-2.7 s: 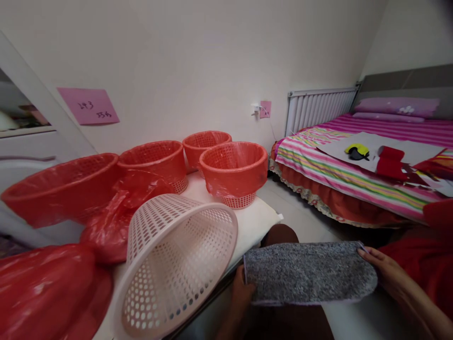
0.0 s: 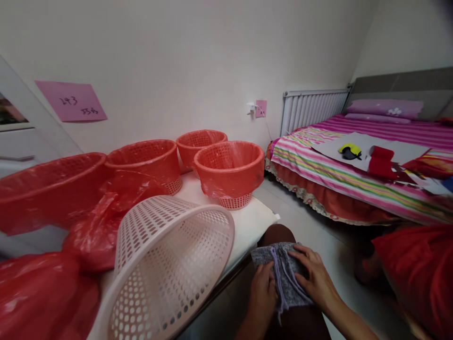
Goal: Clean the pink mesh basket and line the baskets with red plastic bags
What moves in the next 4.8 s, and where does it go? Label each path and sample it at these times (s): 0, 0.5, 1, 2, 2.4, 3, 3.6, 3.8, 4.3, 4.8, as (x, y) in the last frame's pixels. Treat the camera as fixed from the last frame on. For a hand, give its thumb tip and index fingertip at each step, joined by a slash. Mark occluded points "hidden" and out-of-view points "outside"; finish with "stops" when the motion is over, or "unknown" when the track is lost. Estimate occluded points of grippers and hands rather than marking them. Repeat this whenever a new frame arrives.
gray cleaning cloth: (285, 276) (283, 276) (263, 264) (248, 281) (267, 277) (267, 285) (273, 288) (270, 285) (252, 283) (251, 294)
left hand: (272, 282)/(276, 264) (270, 280)/(254, 261) (273, 280)/(265, 263) (234, 273)/(237, 269) (255, 282)/(253, 272) (252, 285)/(245, 268) (249, 289)/(245, 267) (244, 287)/(242, 266) (249, 284)/(245, 275) (225, 282)/(225, 275)
right hand: (297, 273)/(290, 252) (295, 268)/(302, 252) (279, 275)/(273, 257) (288, 287)/(288, 299) (277, 294)/(281, 282) (295, 272)/(293, 262) (286, 294)/(279, 275) (284, 291)/(276, 272) (271, 302)/(272, 264) (256, 286)/(248, 270)

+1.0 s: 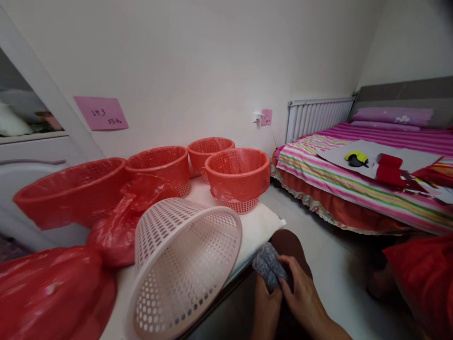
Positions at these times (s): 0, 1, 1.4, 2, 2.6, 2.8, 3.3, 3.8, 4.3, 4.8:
gray cleaning cloth: (270, 265) (255, 281) (274, 279) (275, 286) (281, 288) (278, 286) (259, 284) (259, 293) (238, 308) (217, 256)
left hand: (280, 282)/(272, 265) (242, 273)/(245, 270) (262, 282)/(260, 274) (260, 284)/(253, 269) (257, 287)/(253, 267) (252, 285)/(249, 266) (257, 283)/(253, 276) (234, 278)/(234, 273) (225, 287)/(221, 281) outside
right hand: (286, 277)/(279, 259) (295, 288)/(295, 300) (284, 296)/(288, 285) (302, 274)/(299, 266) (293, 294)/(286, 277) (291, 291)/(282, 274) (278, 302)/(279, 265) (263, 284)/(255, 270) (236, 322)/(230, 294) (223, 262)/(217, 250)

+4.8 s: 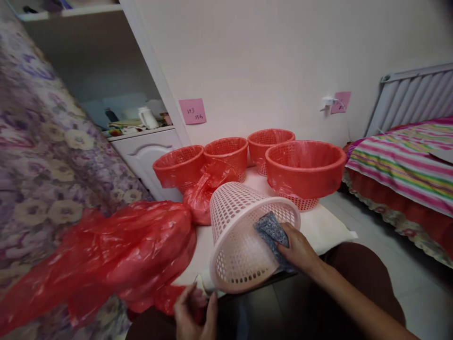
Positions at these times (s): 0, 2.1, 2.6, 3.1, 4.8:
gray cleaning cloth: (273, 236) hidden (249, 262) (247, 292) hidden
pink mesh basket: (249, 235) hidden (253, 239) (254, 230) (264, 241)

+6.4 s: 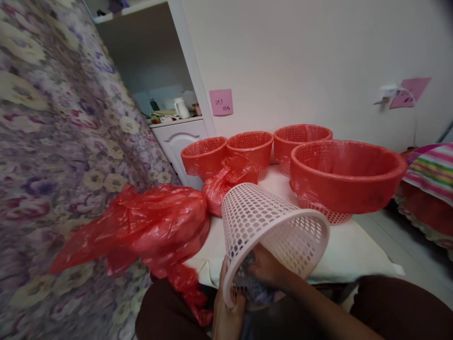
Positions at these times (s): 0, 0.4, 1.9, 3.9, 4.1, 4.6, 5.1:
gray cleaning cloth: (253, 281) (258, 264) hidden hidden hidden hidden hidden
pink mesh basket: (269, 240) (257, 242) hidden (283, 253) (277, 251) (281, 256) (278, 256)
left hand: (237, 289)/(233, 267) (220, 290)/(219, 278) unknown
right hand: (251, 268)/(241, 246) (265, 267)/(253, 249) unknown

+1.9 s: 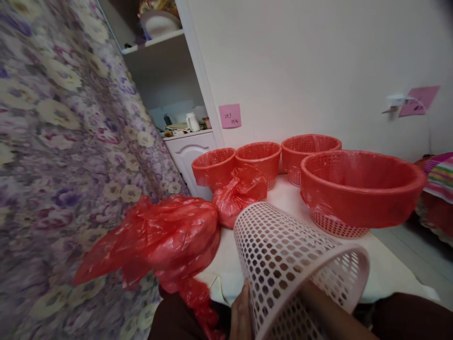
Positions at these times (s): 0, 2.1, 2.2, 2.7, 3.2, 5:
pink mesh basket: hidden (300, 268) (294, 266) (299, 272) (296, 271) (277, 262)

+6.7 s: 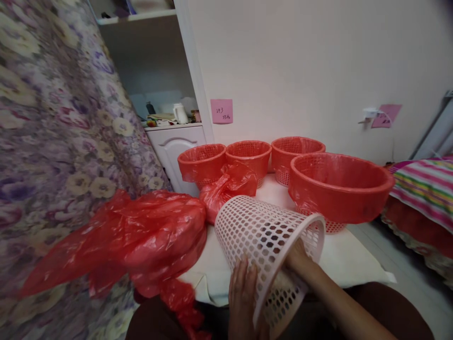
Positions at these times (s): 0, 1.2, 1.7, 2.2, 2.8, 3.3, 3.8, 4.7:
gray cleaning cloth: hidden (295, 329) (337, 251) (285, 281) (324, 237) (325, 249) (333, 256) (330, 257)
pink mesh basket: (268, 253) (273, 250) (267, 259) (270, 236) (268, 251) (276, 253) (265, 259) (263, 257)
left hand: (257, 309)/(252, 272) (255, 301)/(252, 267) (241, 301)/(242, 271) (253, 289)/(254, 257) (250, 289)/(260, 258) (251, 292)/(253, 260) (237, 300)/(242, 269) (242, 296)/(252, 263)

